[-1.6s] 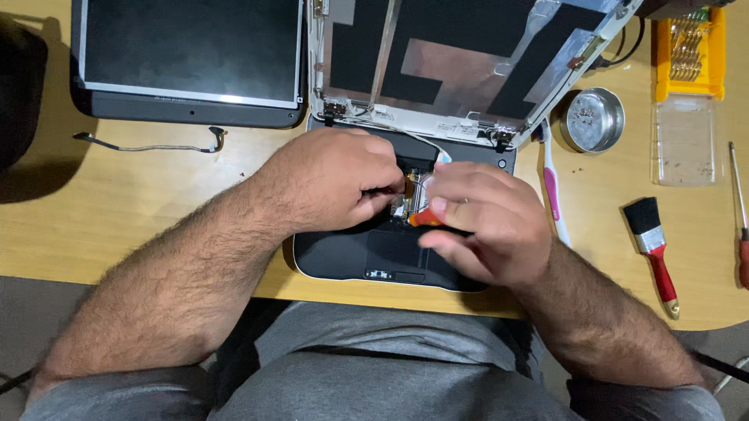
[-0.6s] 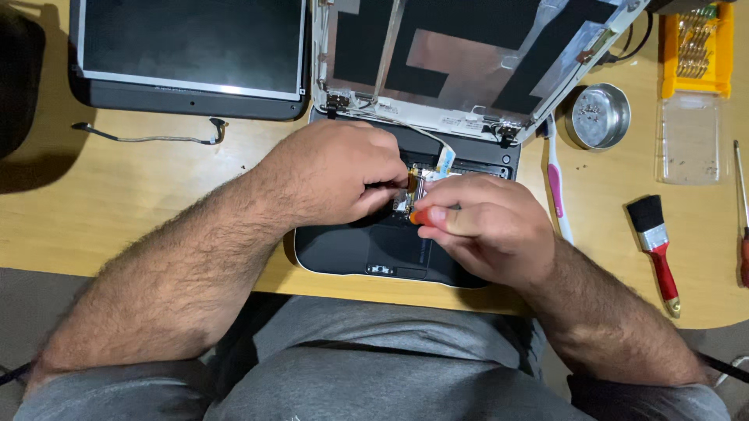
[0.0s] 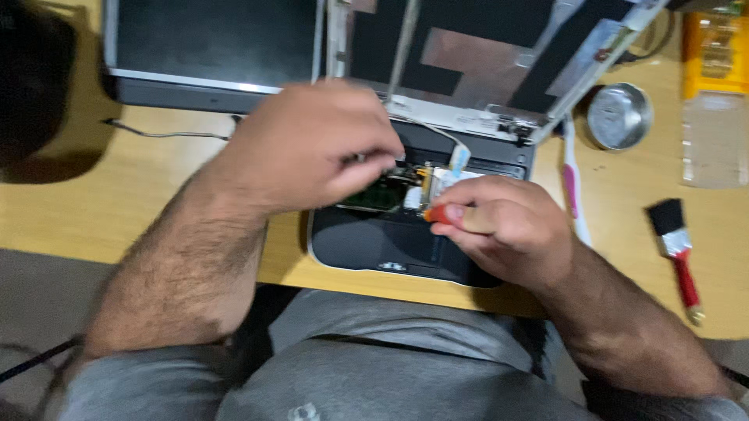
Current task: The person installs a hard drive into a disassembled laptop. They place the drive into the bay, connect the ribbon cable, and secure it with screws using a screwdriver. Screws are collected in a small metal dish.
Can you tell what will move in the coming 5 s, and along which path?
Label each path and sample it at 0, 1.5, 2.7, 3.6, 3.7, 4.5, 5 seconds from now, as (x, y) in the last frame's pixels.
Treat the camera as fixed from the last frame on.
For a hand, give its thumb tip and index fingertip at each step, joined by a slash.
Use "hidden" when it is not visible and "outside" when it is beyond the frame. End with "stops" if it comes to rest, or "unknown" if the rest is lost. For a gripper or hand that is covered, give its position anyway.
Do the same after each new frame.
orange-red precision screwdriver: (439, 214) (553, 201) (550, 228) (560, 207) (558, 206) (550, 168) (471, 158)
left hand: (391, 163)/(397, 155) (461, 170)/(449, 173) (460, 206)/(450, 201) (454, 202)/(453, 211) (454, 205)/(451, 207) (411, 146)/(417, 127) (387, 179)/(391, 171)
right hand: (436, 228)/(450, 214) (547, 215)/(586, 212) (541, 254)/(590, 247) (565, 235)/(615, 213) (567, 235)/(614, 213) (561, 184)/(603, 166) (467, 171)/(486, 156)

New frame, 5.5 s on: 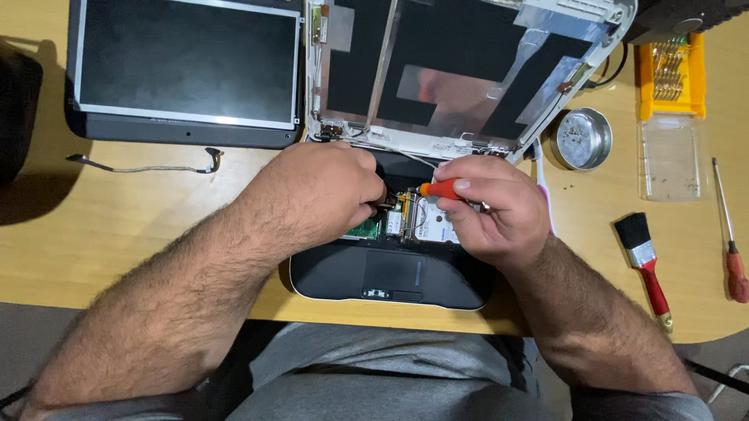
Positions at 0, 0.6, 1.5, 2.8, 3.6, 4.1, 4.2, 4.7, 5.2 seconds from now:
orange-red precision screwdriver: (441, 189) (436, 190) (475, 194) (444, 183) (432, 183) stops
left hand: (365, 205)/(370, 200) (365, 203)/(370, 196) (406, 201)/(408, 201) (370, 219)/(378, 210) (373, 233)/(383, 226) (372, 234)/(382, 227) (369, 235)/(383, 224) (365, 227)/(375, 213) (366, 225)/(376, 212)
right hand: (437, 201)/(456, 187) (430, 205)/(449, 191) (491, 204)/(524, 189) (445, 195)/(461, 179) (427, 194)/(444, 180) (421, 196)/(438, 180) (424, 196)/(441, 182) (422, 198)/(437, 181) (425, 190)/(433, 176)

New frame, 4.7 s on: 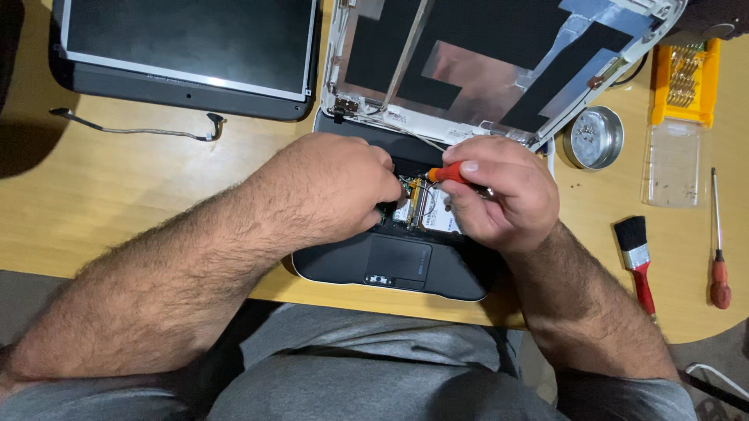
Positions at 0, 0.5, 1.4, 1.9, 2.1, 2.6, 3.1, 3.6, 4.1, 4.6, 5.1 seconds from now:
orange-red precision screwdriver: (448, 173) (449, 171) (464, 168) (461, 169) (454, 176) (463, 163) (453, 171) (456, 168) (444, 170) (443, 175) (452, 171)
left hand: (375, 212)/(385, 198) (376, 210)/(387, 197) (380, 212)/(385, 195) (383, 211)/(384, 194) (383, 207)/(386, 189) (386, 198)/(386, 187) (385, 196)/(387, 185) (383, 198)/(386, 187) (386, 195)/(385, 186) stops
right hand: (442, 186)/(460, 170) (446, 178)/(458, 164) (456, 182)/(477, 164) (458, 183)/(476, 168) (442, 193)/(462, 182) (441, 171)/(464, 159) (446, 176)/(461, 166) (441, 176)/(466, 163) (429, 176)/(445, 162) (432, 180)/(449, 172) (439, 180)/(456, 170)

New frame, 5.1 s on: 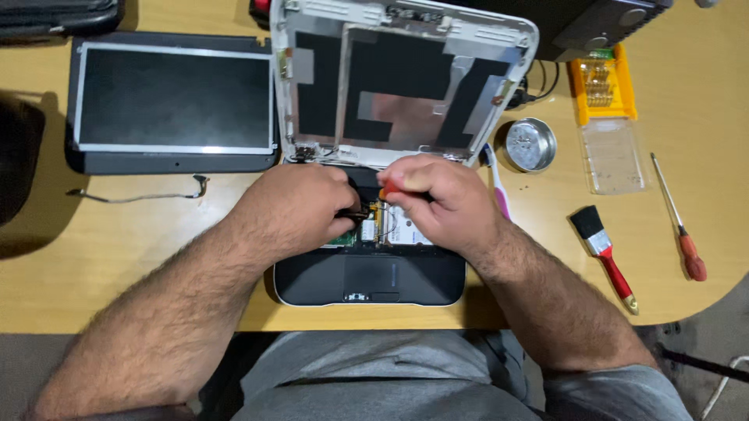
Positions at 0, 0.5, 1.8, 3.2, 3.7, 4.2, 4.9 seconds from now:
orange-red precision screwdriver: (390, 188) (392, 189) (554, 247) (510, 264) (497, 265) (508, 274) (507, 301)
left hand: (348, 222)/(343, 211) (350, 222)/(340, 213) (366, 222)/(369, 214) (455, 260)/(465, 233) (449, 242)/(456, 238) (448, 254)/(446, 256) (449, 278)/(452, 265)
right hand: (380, 197)/(393, 187) (381, 195)/(392, 185) (546, 251)/(560, 264) (518, 283)/(541, 287) (502, 282)/(525, 288) (512, 288)/(541, 298) (519, 324)/(542, 333)

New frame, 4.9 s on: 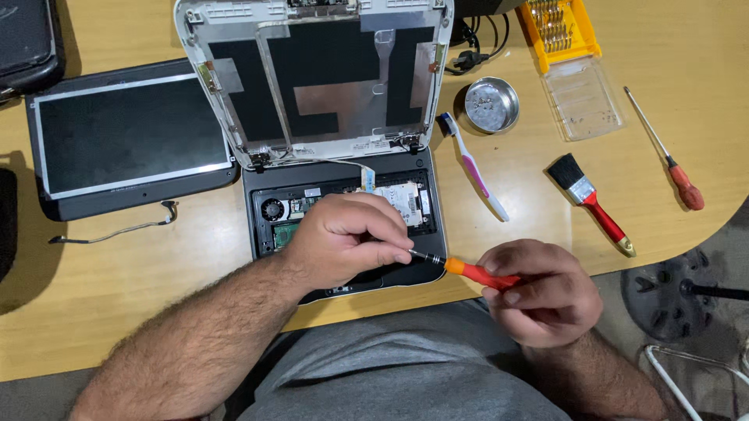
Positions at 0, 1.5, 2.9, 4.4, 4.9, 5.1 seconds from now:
orange-red precision screwdriver: (474, 272) (492, 258) (441, 175) (437, 172) (442, 172) (435, 168)
left hand: (411, 260)/(410, 247) (412, 270)/(417, 208) (394, 274)/(390, 229) (401, 284)/(407, 213) stops
right hand: (489, 293)/(510, 298) (505, 280)/(550, 264) (440, 179)/(452, 161) (428, 184)/(451, 163) (427, 181)/(462, 175) (443, 170)/(444, 162)

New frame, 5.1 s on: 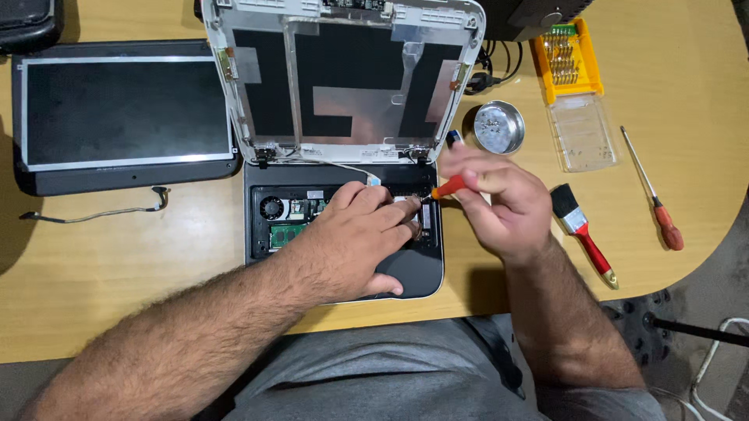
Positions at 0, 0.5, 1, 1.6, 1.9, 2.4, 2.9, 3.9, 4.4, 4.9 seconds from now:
orange-red precision screwdriver: (451, 186) (453, 186) (445, 192) (450, 191) (450, 190) (451, 189) (450, 188) (447, 193) (581, 132) (541, 152)
right hand: (457, 188)/(461, 181) (458, 190)/(468, 183) (437, 198)/(458, 192) (444, 198)/(469, 195) (450, 194)/(470, 193) (441, 200)/(472, 185) (448, 191)/(467, 191) (437, 196)/(453, 192) (589, 131)/(626, 125) (541, 147)/(561, 133)

